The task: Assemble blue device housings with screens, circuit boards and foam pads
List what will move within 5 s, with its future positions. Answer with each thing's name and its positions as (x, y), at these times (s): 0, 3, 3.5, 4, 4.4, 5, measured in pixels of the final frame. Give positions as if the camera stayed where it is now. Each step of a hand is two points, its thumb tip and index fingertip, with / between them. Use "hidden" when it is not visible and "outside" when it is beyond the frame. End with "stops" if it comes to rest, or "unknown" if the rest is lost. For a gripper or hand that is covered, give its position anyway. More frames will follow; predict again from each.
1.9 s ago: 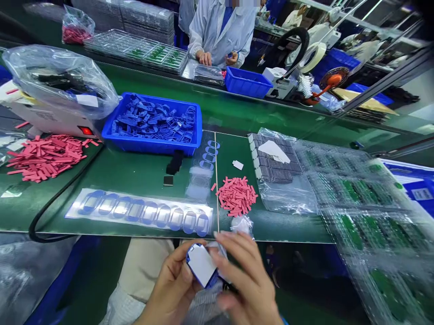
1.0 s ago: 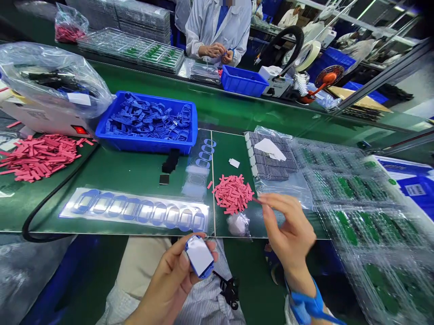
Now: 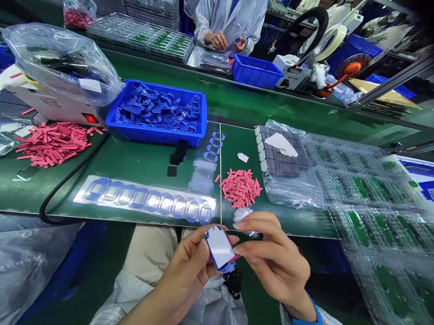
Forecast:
blue device housing with screen: (220, 248) (216, 255) (215, 253) (211, 244) (189, 234) (98, 267)
right hand: (249, 249)/(236, 253) (212, 284)/(219, 249) (209, 276)/(222, 247) (214, 267)/(222, 236) (183, 252)/(190, 216) (99, 285)/(99, 246)

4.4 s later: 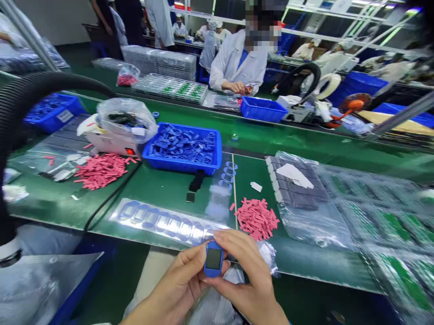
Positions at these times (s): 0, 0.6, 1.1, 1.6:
blue device housing with screen: (214, 259) (135, 282) (150, 264) (164, 253)
right hand: (208, 277)/(215, 241) (134, 301)/(137, 263) (183, 265)/(180, 251) (188, 260)/(182, 244)

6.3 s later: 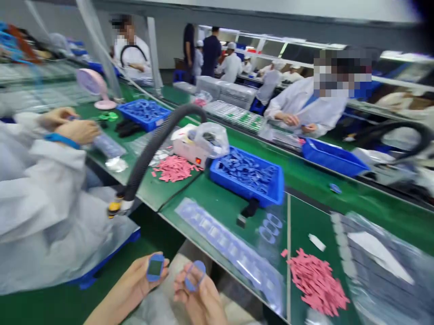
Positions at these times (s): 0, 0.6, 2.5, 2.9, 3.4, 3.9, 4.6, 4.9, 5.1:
blue device housing with screen: (155, 267) (74, 277) (177, 275) (277, 287) (286, 287) (293, 294) (278, 279) (281, 283) (281, 285)
blue-rimmed clear screen cover: (195, 275) (110, 233) (250, 288) (333, 310) (344, 308) (361, 323) (290, 292) stops
left hand: (155, 262)/(158, 256) (77, 276)/(78, 264) (178, 273)/(182, 250) (267, 276)/(277, 272) (274, 276)/(289, 272) (277, 282)/(300, 278) (274, 280)/(276, 271) (280, 287)/(282, 274) (280, 290)/(281, 276)
right hand: (202, 282)/(186, 267) (114, 229)/(103, 231) (261, 295)/(229, 273) (346, 316)/(315, 292) (364, 318)/(329, 288) outside/(346, 305) (288, 308)/(302, 281) (282, 307)/(299, 278) (279, 308)/(299, 277)

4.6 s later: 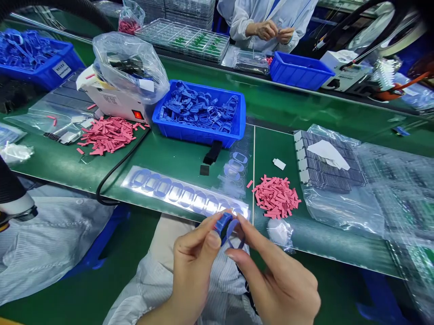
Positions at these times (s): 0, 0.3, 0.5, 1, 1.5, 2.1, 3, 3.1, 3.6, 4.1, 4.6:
blue device housing with screen: (222, 226) (224, 230) (224, 232) (238, 243) (240, 236) (243, 235) (245, 236) (247, 239) (241, 243) (236, 235) (241, 249)
left hand: (216, 230)/(223, 217) (221, 237)/(225, 220) (222, 239)/(226, 222) (222, 270)/(238, 236) (227, 245)/(249, 235) (243, 239)/(253, 238) (227, 237)/(243, 238) (228, 239)/(243, 241) (236, 247)/(238, 243) (231, 233)/(231, 236) (241, 255)/(244, 248)
right hand: (235, 248)/(245, 221) (227, 251)/(240, 220) (225, 253)/(241, 219) (230, 255)/(246, 227) (241, 243)/(245, 219) (249, 240)/(243, 238) (242, 241)/(255, 230) (247, 241)/(254, 229) (250, 243)/(250, 241) (245, 242)/(241, 235) (248, 251)/(247, 246)

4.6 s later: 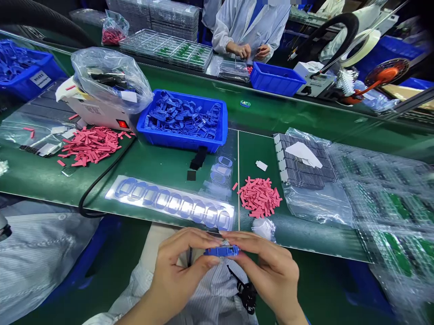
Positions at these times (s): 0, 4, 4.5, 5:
small bunch of green circuit boards: hidden (423, 218) (242, 150) (250, 159)
right hand: (230, 252)/(227, 247) outside/(424, 208) (243, 140)/(245, 138) (269, 213)/(252, 210)

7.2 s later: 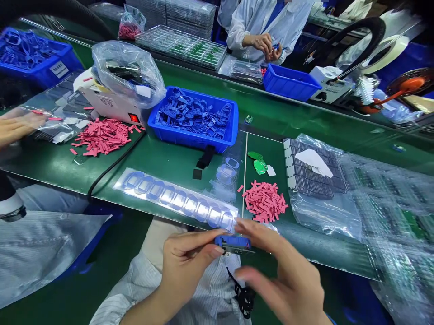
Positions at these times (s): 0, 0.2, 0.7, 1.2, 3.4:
blue device housing with screen: (233, 242) (233, 244) (240, 254) (251, 266) (262, 123)
green circuit board: (235, 250) (235, 250) (240, 259) hidden (263, 121)
left hand: (227, 246)/(228, 233) (230, 250)/(232, 233) (238, 263)/(245, 242) (244, 274)/(260, 250) unknown
right hand: (241, 263)/(237, 236) (243, 248)/(238, 239) (250, 261)/(243, 250) (255, 263)/(247, 258) (258, 136)/(261, 131)

